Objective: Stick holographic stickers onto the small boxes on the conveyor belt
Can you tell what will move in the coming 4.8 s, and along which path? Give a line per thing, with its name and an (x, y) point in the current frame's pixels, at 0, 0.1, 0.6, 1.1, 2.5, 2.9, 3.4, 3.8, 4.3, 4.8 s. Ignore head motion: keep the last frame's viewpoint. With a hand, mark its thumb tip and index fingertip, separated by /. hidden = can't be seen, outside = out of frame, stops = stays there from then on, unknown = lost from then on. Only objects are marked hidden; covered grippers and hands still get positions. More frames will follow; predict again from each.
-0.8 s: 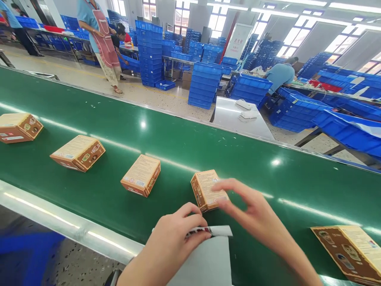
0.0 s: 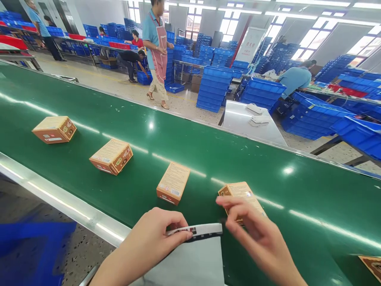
sticker sheet with white backing, mostly used: (196, 254) (191, 256) (189, 255) (204, 261) (195, 258) (178, 258) (195, 264) (207, 267) (207, 266) (190, 263)
small holographic sticker: hidden (219, 183) (194, 172) (204, 181) (245, 204) (245, 204) (245, 204) (245, 204) (245, 204) hidden
small holographic sticker: hidden hidden hidden hidden hidden (193, 163) (193, 180) (202, 184) (217, 190) hidden
left hand: (189, 232)/(187, 243) (181, 232)/(179, 241) (182, 238)/(180, 245) (196, 249)/(194, 254) (186, 236)/(185, 245) (170, 233)/(170, 242) (184, 245)/(184, 255) (196, 250)/(194, 258) (197, 243)/(201, 245) (188, 237)/(187, 248)
right hand: (225, 216)/(225, 222) (224, 193)/(220, 192) (200, 172)/(198, 175) (208, 180)/(208, 184) (213, 227)/(208, 232) (192, 174)/(195, 163) (195, 176)/(195, 180) (202, 181)/(208, 182) (210, 226)/(209, 219) (205, 234)/(196, 234)

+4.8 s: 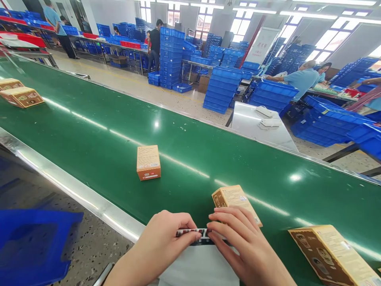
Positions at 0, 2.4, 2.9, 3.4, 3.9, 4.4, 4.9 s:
sticker sheet with white backing, mostly used: (199, 258) hidden hidden (270, 242) (247, 232) (248, 229) (249, 229)

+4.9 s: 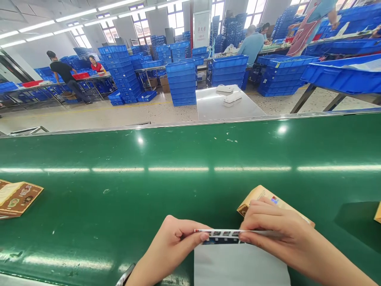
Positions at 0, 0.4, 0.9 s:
sticker sheet with white backing, mostly used: (235, 261) (235, 259) (226, 257)
right hand: (238, 228)/(247, 245) (235, 228)/(246, 244) (229, 234)/(240, 244)

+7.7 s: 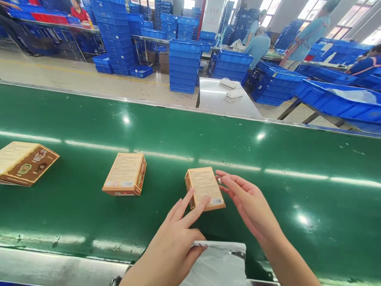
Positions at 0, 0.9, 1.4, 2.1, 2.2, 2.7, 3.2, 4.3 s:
sticker sheet with white backing, mostly used: (219, 264) (251, 266) (232, 269) (202, 256) (205, 256) (218, 260) (230, 256) (168, 261)
small holographic sticker: (219, 180) (260, 186) (287, 190) (287, 190) (287, 190) (287, 190) (287, 190) hidden
small holographic sticker: hidden hidden hidden (225, 171) (220, 173) (271, 191) (344, 217) (344, 217)
left hand: (197, 241)/(204, 253) (232, 240)/(238, 254) (219, 234)/(207, 257) (192, 224)/(195, 236) (196, 225)/(197, 238) (211, 231)/(212, 243) (220, 223)/(221, 233) (148, 228)/(154, 236)
right hand: (223, 176)/(216, 177) (241, 173)/(248, 171) (247, 231)/(238, 226) (217, 167)/(211, 171) (213, 169)/(210, 175) (219, 173)/(222, 180) (247, 175)/(243, 172) (172, 167)/(170, 161)

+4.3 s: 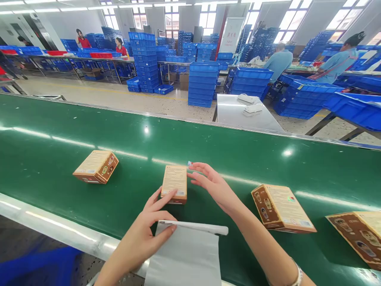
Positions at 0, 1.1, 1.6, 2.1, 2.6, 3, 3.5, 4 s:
sticker sheet with white backing, mostly used: (188, 253) (225, 264) (206, 270) (203, 266) (160, 259) (166, 261) (183, 262) (187, 284)
small holographic sticker: (190, 164) hidden hidden (237, 207) stops
small holographic sticker: hidden hidden hidden hidden (163, 172) (170, 175) hidden hidden
left hand: (171, 221)/(175, 229) (207, 237)/(214, 247) (201, 231)/(195, 253) (189, 244)/(187, 256) (145, 226)/(149, 233) (159, 232)/(166, 240) (173, 240)/(180, 248) (189, 245)/(196, 258)
right hand: (193, 171)/(191, 166) (210, 175)/(217, 174) (215, 229)/(207, 228) (203, 218)/(204, 226) (164, 170)/(163, 173) (168, 171)/(170, 174) (180, 176)/(184, 179) (189, 231)/(180, 229)

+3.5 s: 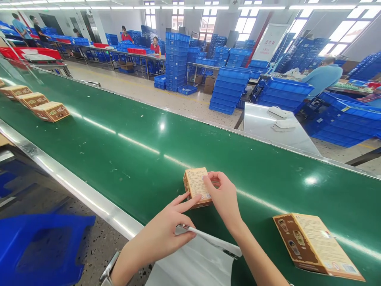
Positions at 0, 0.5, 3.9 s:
sticker sheet with white backing, mostly used: (199, 258) (206, 280) hidden
left hand: (191, 234)/(198, 245) (210, 244)/(217, 259) outside
right hand: (205, 175)/(207, 179) (217, 230)/(209, 226) unknown

